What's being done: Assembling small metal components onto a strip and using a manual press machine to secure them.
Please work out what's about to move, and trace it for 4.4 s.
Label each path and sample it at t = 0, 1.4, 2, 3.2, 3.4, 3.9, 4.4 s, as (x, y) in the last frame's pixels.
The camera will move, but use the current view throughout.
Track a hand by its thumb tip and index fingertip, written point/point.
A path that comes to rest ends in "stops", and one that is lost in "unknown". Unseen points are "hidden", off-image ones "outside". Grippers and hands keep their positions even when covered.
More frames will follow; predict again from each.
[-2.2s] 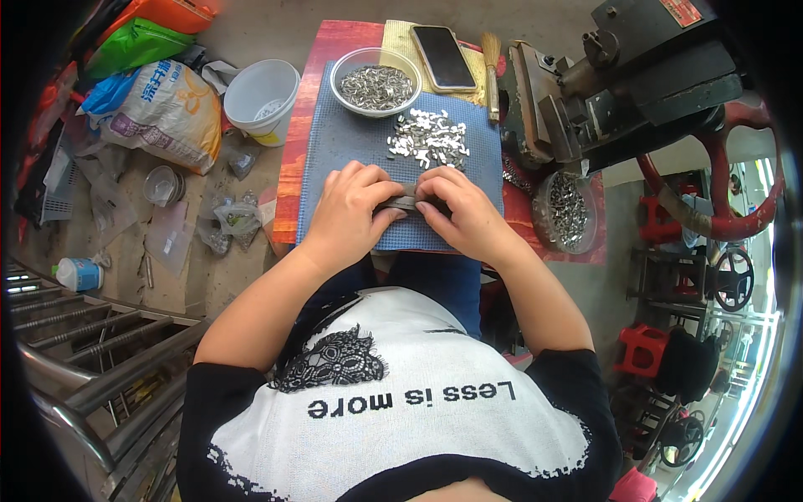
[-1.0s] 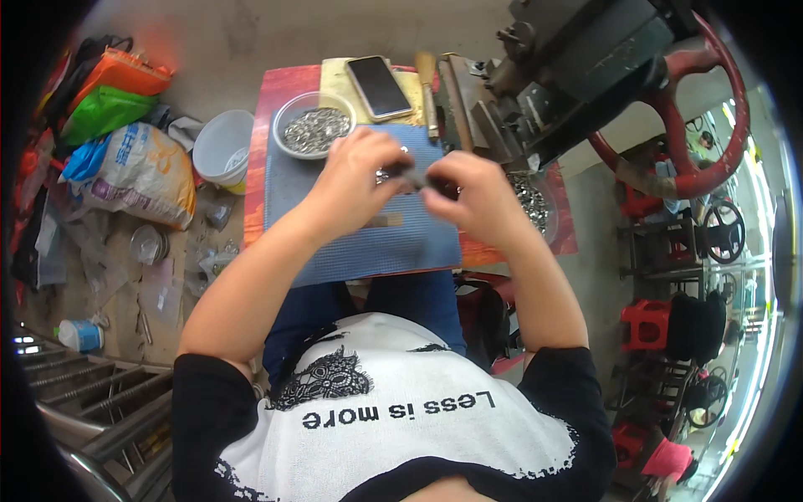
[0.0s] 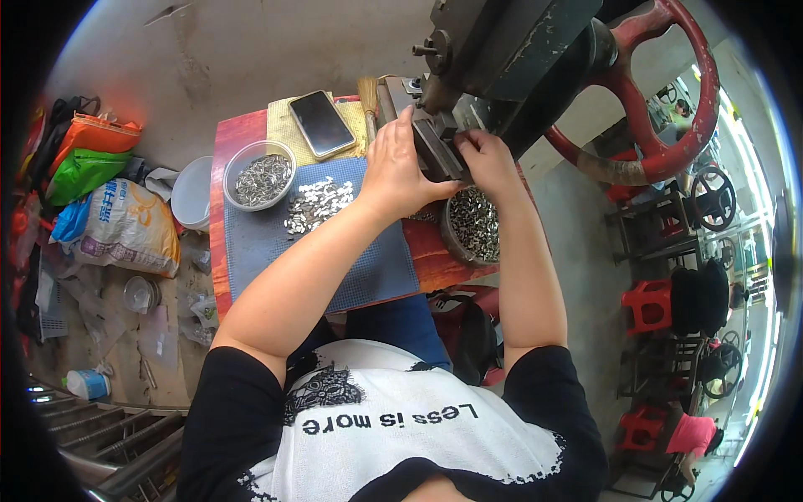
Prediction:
slotted dark metal jig bar: (435, 148) (429, 132) (442, 149) (371, 236) (324, 262) (325, 268) (339, 268)
flat gray metal cover strip: (437, 143) (431, 128) (444, 144) (364, 203) stops
red press handwheel: (630, 85) (628, 83) (629, 89) (614, 97) stops
left hand: (453, 185)/(407, 104) (447, 157)/(400, 79) (461, 187)/(417, 93) (326, 203)/(317, 182) (307, 254)/(303, 240) (306, 254)/(305, 243) (326, 236)/(323, 229)
right hand: (459, 133)/(460, 141) (637, 146)/(662, 157) (589, 167)/(591, 172) (372, 254)/(371, 228) (326, 268)/(328, 250) (333, 241)/(337, 233) (370, 263)/(369, 252)

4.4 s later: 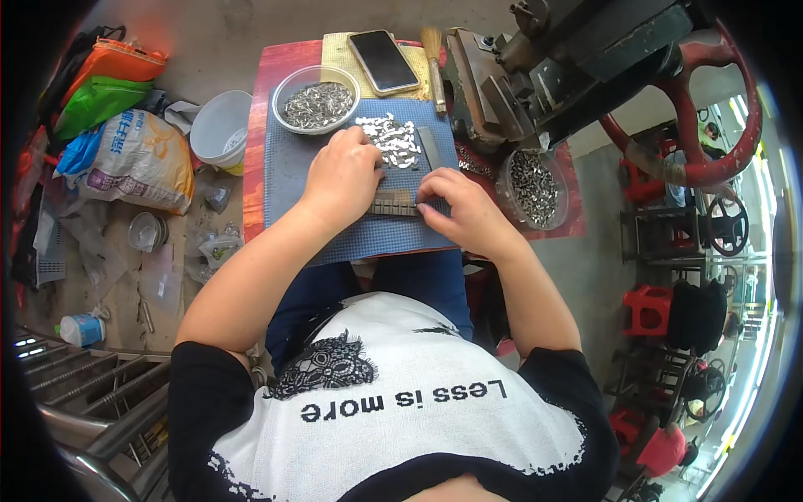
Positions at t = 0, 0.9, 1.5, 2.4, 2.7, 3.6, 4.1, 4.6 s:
slotted dark metal jig bar: (394, 208) (382, 207) stops
left hand: (379, 175)/(376, 167) (343, 211)/(340, 202) (361, 174)/(355, 167) (355, 208)/(351, 201) (350, 208)/(350, 201) (362, 205)/(360, 194) (362, 208)/(363, 198) (330, 177)/(333, 170)
right hand: (425, 208)/(426, 197) (412, 173)/(415, 167) (411, 205)/(409, 195) (397, 200)/(399, 191) (398, 204)/(400, 195) (388, 193)/(386, 179) (392, 206)/(390, 198) (390, 165)/(389, 157)

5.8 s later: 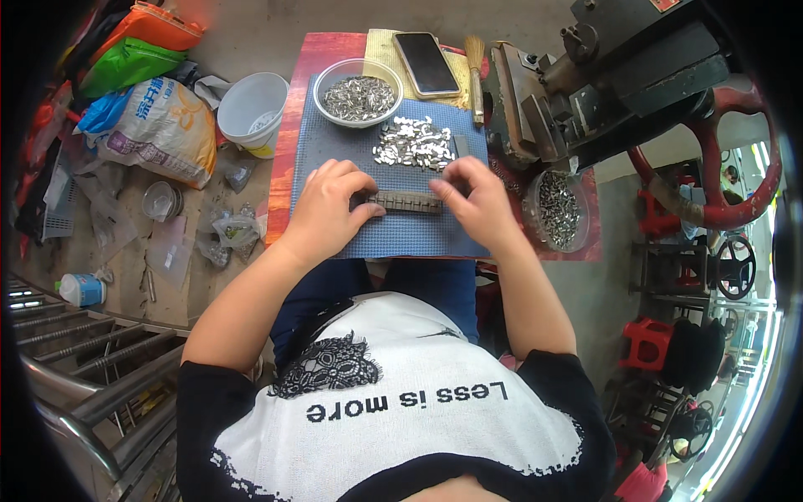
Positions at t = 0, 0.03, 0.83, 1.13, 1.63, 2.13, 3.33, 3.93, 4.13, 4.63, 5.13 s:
slotted dark metal jig bar: (405, 202) (404, 202) (403, 203) (403, 203) (403, 203) (403, 203) (403, 203) (379, 197) (388, 200) (391, 200) (396, 201)
left hand: (378, 211)/(368, 190) (379, 210)/(369, 188) (354, 109)/(364, 97) (364, 106)/(367, 96) (367, 98)/(370, 90) (368, 86)/(369, 76) (362, 163)/(353, 148) (379, 208)/(361, 192) stops
right hand: (428, 189)/(441, 185) (425, 193)/(440, 187) (427, 176)/(437, 178) (391, 99)/(400, 101) (360, 85)/(376, 89) (361, 66)/(372, 74) (380, 163)/(388, 163) (377, 191)/(385, 181) (390, 193)/(397, 182) (393, 194)/(400, 185) (418, 199)/(420, 189)

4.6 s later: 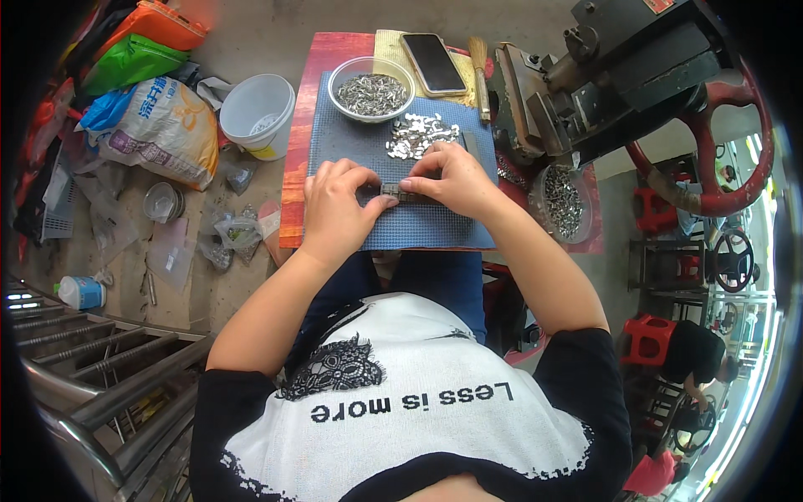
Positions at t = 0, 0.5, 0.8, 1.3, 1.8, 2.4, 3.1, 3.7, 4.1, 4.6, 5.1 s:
slotted dark metal jig bar: (404, 193) (410, 194) (410, 193) (416, 196) (404, 209) (413, 202) (425, 195) (421, 198) (416, 199) (434, 202) (543, 121)
flat gray metal cover strip: (472, 147) (472, 147) (472, 147) (472, 147) (472, 147) (472, 147) (463, 146) (425, 190) (420, 191) (444, 193) (566, 115)
left hand: (391, 200)/(375, 187) (390, 202)/(374, 188) (390, 202)/(375, 189) (387, 204)/(375, 189) (393, 225)/(380, 211) (390, 214)/(377, 202) (394, 202)/(383, 190) (387, 190)/(383, 188) (391, 193)/(384, 188) (406, 198)/(403, 179) (549, 164)/(533, 74)
right hand: (405, 188)/(411, 180) (429, 193)/(431, 184) (429, 194)/(433, 185) (441, 177)/(444, 173) (400, 182)/(403, 171) (450, 102)/(456, 99) (453, 164)/(467, 158) (446, 203)/(440, 184) (439, 206)/(430, 188) (451, 208)/(451, 191) (552, 129)/(562, 126)

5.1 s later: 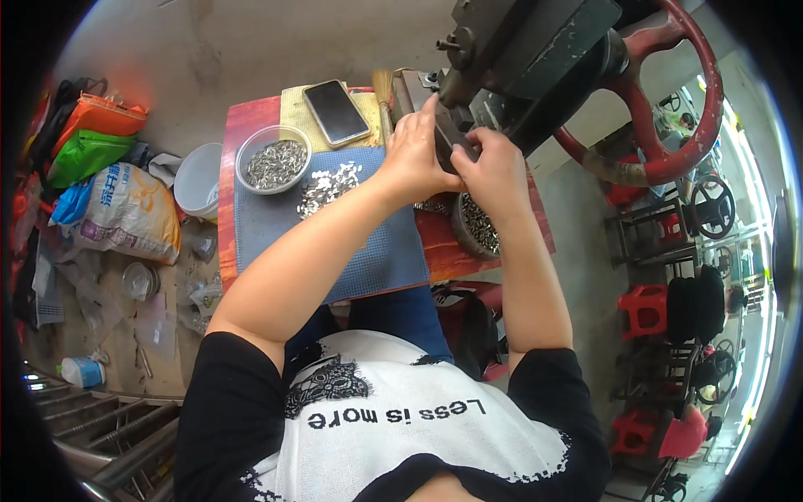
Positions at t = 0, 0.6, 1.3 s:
left hand: (464, 182)/(429, 95) (467, 180)/(426, 95) (461, 160)/(418, 73)
right hand: (457, 147)/(470, 139) (470, 130)/(471, 136) (675, 138)/(693, 143)

